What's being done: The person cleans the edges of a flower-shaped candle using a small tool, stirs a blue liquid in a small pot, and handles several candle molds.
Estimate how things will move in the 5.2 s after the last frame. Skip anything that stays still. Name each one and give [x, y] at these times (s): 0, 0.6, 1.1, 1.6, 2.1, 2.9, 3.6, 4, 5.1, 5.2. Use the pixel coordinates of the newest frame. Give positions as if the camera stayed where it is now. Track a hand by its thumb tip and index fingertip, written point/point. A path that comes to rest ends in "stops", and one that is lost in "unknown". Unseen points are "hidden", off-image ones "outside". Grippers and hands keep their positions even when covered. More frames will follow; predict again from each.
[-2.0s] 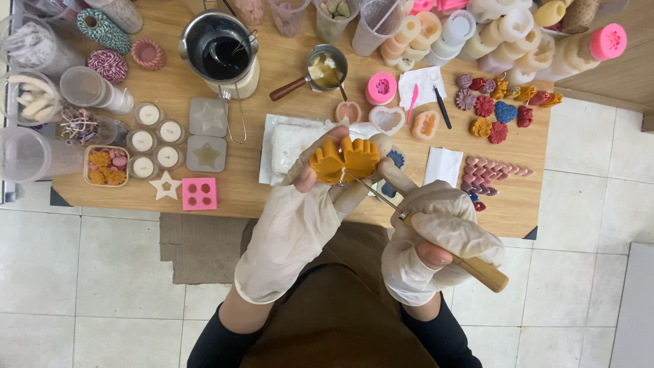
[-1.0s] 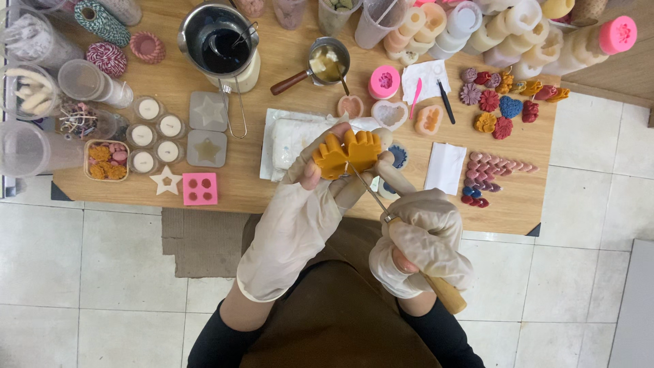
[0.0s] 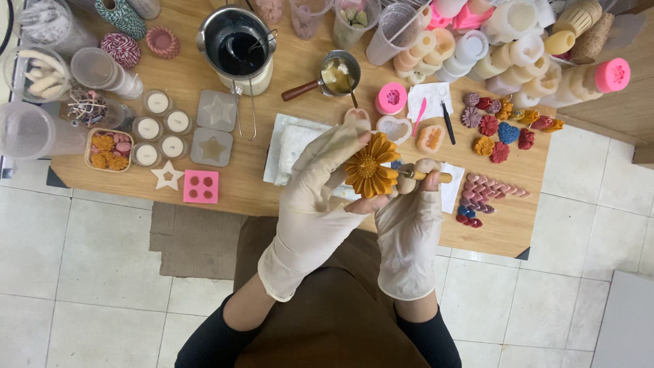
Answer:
orange flower-shaped candle: [371, 166] [310, 132] [307, 141] [308, 142] [297, 143] [273, 142] [260, 147] [257, 158] [257, 95] [263, 98]
wooden-handled needle tool: [417, 175] [427, 168] [443, 143] [435, 145] [448, 142] [436, 134] stops
left hand: [386, 204]/[364, 135] [292, 139]/[316, 120] [302, 155]/[310, 131] [307, 154]/[311, 132] [294, 151]/[300, 133] [271, 155]/[277, 130] [261, 163]/[262, 140] [258, 175]/[260, 152] [275, 120]/[235, 66] [281, 123]/[242, 66]
right hand: [439, 176]/[421, 172] [450, 177]/[432, 165] [435, 147]/[443, 139] [439, 151]/[438, 144] [459, 151]/[455, 145] [432, 145]/[439, 138] [372, 173]/[375, 168] [333, 174]/[336, 168] [309, 1]/outside [303, 73]/[281, 54]

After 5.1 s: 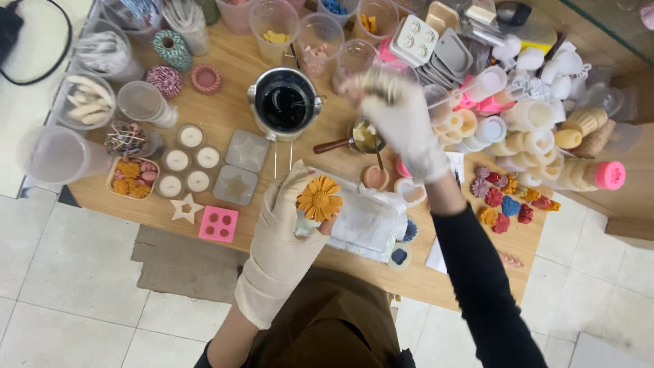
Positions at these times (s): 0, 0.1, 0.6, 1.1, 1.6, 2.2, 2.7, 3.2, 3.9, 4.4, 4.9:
orange flower-shaped candle: [320, 198] [327, 203] [354, 259] [355, 268] [350, 259] [337, 245] [324, 198] [343, 213] [371, 286] [371, 283] [373, 279]
left hand: [331, 219]/[307, 173] [336, 224]/[315, 177] [369, 277]/[354, 224] [367, 285]/[357, 238] [364, 277]/[349, 233] [351, 261]/[334, 216] [338, 215]/[317, 170] [356, 233]/[339, 182] [380, 298]/[380, 253] [370, 296]/[380, 253] [378, 299]/[382, 252]
right hand: [368, 105]/[352, 93] [362, 180]/[348, 164] [366, 255]/[370, 242] [367, 266]/[371, 260] [407, 247]/[396, 248] [416, 125]/[404, 121] [387, 13]/[390, 8] [380, 211]/[374, 193] [386, 284]/[386, 273] [374, 303]/[387, 278] [380, 285]/[387, 261]

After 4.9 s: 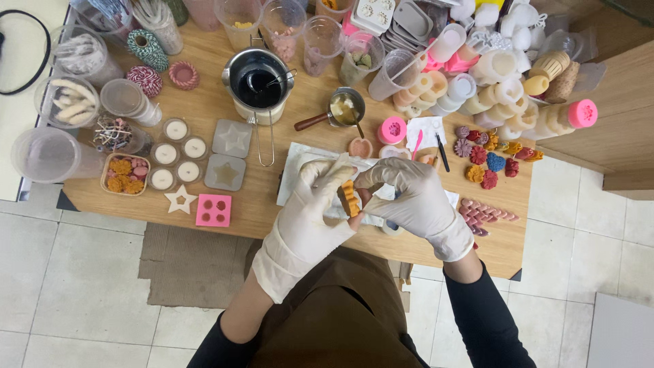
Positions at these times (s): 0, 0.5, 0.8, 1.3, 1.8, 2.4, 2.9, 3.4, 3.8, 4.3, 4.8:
orange flower-shaped candle: [350, 199] [329, 181] [341, 198] [345, 213] [348, 205] [358, 196] [362, 200] [367, 213] [366, 216] [366, 206] [389, 207]
left hand: [358, 218]/[352, 167] [337, 182]/[329, 160] [342, 214]/[343, 180] [345, 224]/[348, 193] [348, 218]/[350, 187] [339, 205]/[349, 173] [350, 208]/[354, 176] [347, 215]/[362, 185] [340, 222]/[361, 190] [347, 215]/[360, 183] [362, 215]/[376, 186]
right hand: [359, 207]/[361, 183] [343, 203]/[350, 181] [363, 213]/[370, 188] [364, 220]/[373, 200] [359, 220]/[370, 191] [373, 228]/[393, 197] [364, 210]/[373, 195] [369, 231]/[372, 205] [408, 220]/[412, 180] [433, 239]/[417, 189] [401, 215]/[421, 190]

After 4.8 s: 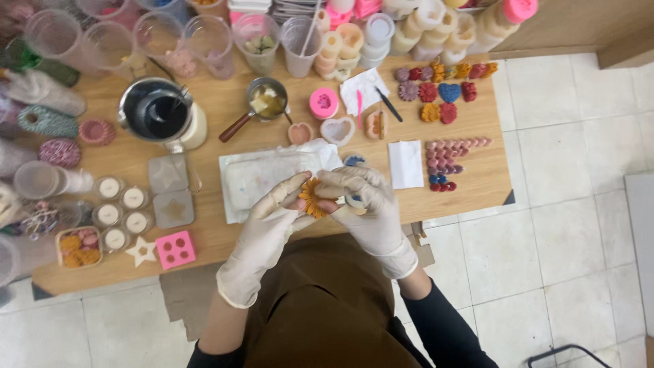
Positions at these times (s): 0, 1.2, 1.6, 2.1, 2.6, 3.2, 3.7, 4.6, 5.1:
orange flower-shaped candle: [314, 198] [402, 108] [401, 104] [410, 101] [409, 109] stops
steel melting pot with wire handle: [155, 110] [155, 110] [155, 110] [155, 110] [155, 110] [155, 110] [155, 110] [91, 149] [27, 173]
small saucepan with wooden handle: [266, 99] [266, 99] [266, 99] [266, 99] [266, 99] [266, 99] [266, 99] [278, 96] [249, 87]
left hand: [298, 213]/[304, 178] [319, 180]/[330, 161] [324, 177]/[333, 164] [323, 177]/[332, 161] [318, 184]/[332, 166] [286, 211]/[295, 186] [154, 159]/[149, 158] [89, 215]/[145, 221] [42, 247]/[105, 243]
right hand: [321, 206]/[327, 175] [408, 110]/[413, 101] [404, 106]/[414, 92] [398, 115]/[403, 101] [427, 133]/[423, 116] [404, 170]/[406, 169] [406, 170]/[405, 163] [255, 111]/[250, 111] [243, 117]/[240, 112]

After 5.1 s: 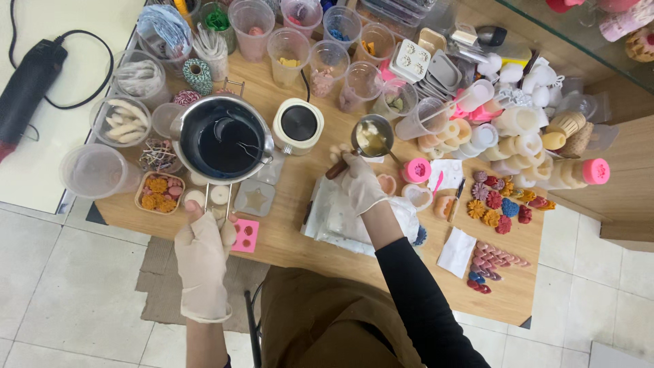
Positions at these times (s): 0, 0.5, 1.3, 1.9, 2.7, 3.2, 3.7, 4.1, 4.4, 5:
steel melting pot with wire handle: [222, 139] [209, 147] [224, 151] [234, 150] [389, 139] [407, 149] [415, 177] [401, 191] [398, 199] [391, 195]
small saucepan with wooden handle: [372, 136] [303, 122] [312, 123] stops
metal stirring spoon: [247, 150] [247, 150] [247, 150] [247, 150] [247, 150] [411, 155] [408, 174] [390, 191] stops
left hand: [191, 203]/[230, 220] [174, 214]/[220, 224] [190, 223]/[226, 241] [192, 223]/[228, 238] [347, 158]/[350, 188] [360, 176]/[362, 204] [371, 211]/[371, 237] [362, 232]/[365, 259] [361, 240]/[364, 265] [355, 239]/[359, 264]
right hand: [346, 153]/[345, 148] [283, 147]/[280, 144] [291, 144]/[290, 148] [288, 157]/[293, 169] [407, 188]/[427, 163] [426, 171]/[437, 154] [423, 185]/[423, 174] [419, 200]/[405, 188] [410, 198]/[408, 194] [417, 206]/[409, 192]

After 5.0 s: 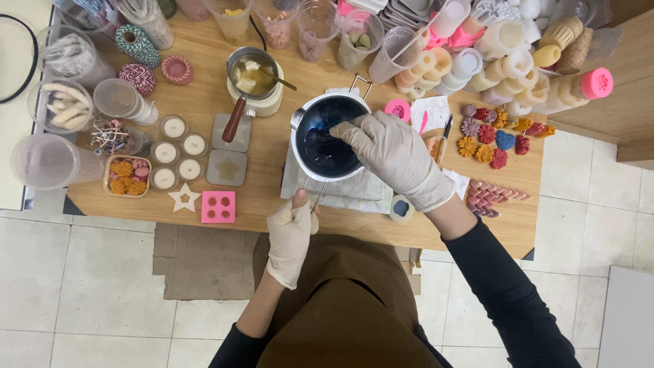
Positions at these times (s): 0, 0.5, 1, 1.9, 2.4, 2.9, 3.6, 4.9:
steel melting pot with wire handle: [333, 137] [335, 139] [330, 141] [324, 137] [332, 141] [330, 139] [320, 147] [356, 89]
metal stirring spoon: [325, 135] [326, 135] [329, 136] [325, 119] [323, 123] [337, 122] [332, 129] hidden
left hand: [303, 192]/[314, 218] [309, 195]/[317, 211] [308, 196]/[311, 206] [302, 196]/[302, 209] [295, 192]/[309, 222] [292, 191]/[308, 218] [280, 194]/[290, 229] [318, 93]/[314, 118]
right hand: [358, 144]/[343, 129] [353, 135]/[341, 125] [351, 135]/[343, 136] [364, 135]/[341, 121] [359, 141]/[343, 130] [374, 153]/[350, 135] [363, 136]/[353, 125] [437, 176]/[438, 147]

